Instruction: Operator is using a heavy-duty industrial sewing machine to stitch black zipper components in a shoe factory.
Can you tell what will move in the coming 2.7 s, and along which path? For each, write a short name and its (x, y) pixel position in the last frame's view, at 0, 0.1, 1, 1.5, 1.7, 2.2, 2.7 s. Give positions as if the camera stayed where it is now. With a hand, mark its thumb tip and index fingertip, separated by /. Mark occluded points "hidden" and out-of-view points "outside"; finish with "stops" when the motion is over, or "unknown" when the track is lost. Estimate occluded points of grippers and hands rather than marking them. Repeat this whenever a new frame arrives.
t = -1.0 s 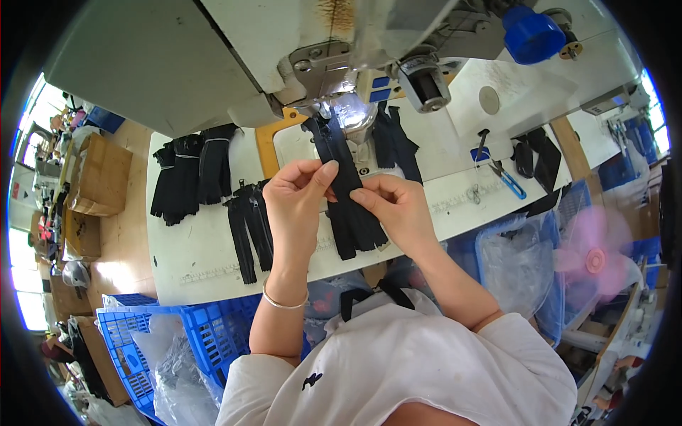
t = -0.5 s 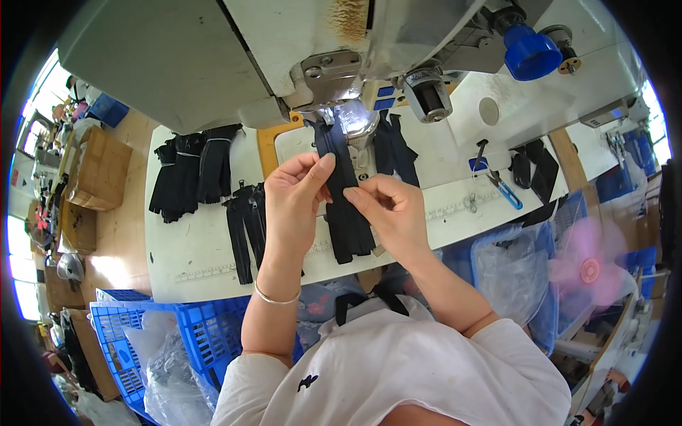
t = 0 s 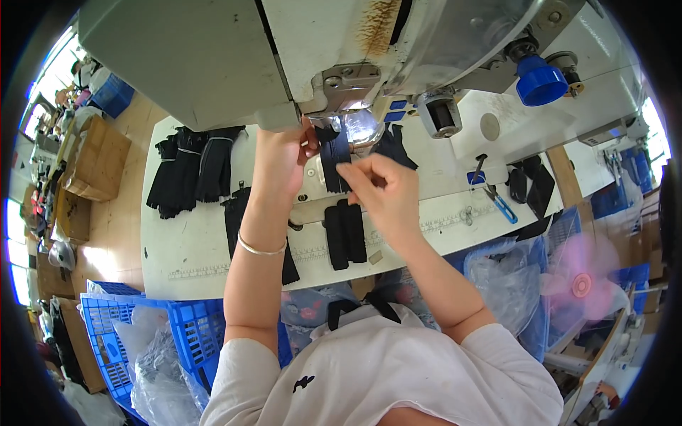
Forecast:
black zipper with fabric strip: (334, 152) (337, 152) (278, 234) stops
black zipper: (396, 151) (396, 151) (400, 196) (391, 263) (400, 240) (384, 243) (381, 249)
black fabric strip: hidden hidden hidden hidden (341, 235) (377, 247) (381, 255)
left hand: (309, 115)/(309, 121) (304, 115)/(304, 116) (351, 241)/(343, 226) (382, 257)/(372, 241) (361, 225)/(353, 203) (362, 216)/(360, 214) (363, 231)/(359, 216)
right hand: (345, 172)/(348, 176) (355, 193)/(357, 195) (405, 200)/(400, 200) (392, 261)/(393, 259) (397, 237)/(398, 235) (384, 238)/(384, 231) (374, 236)/(377, 230)

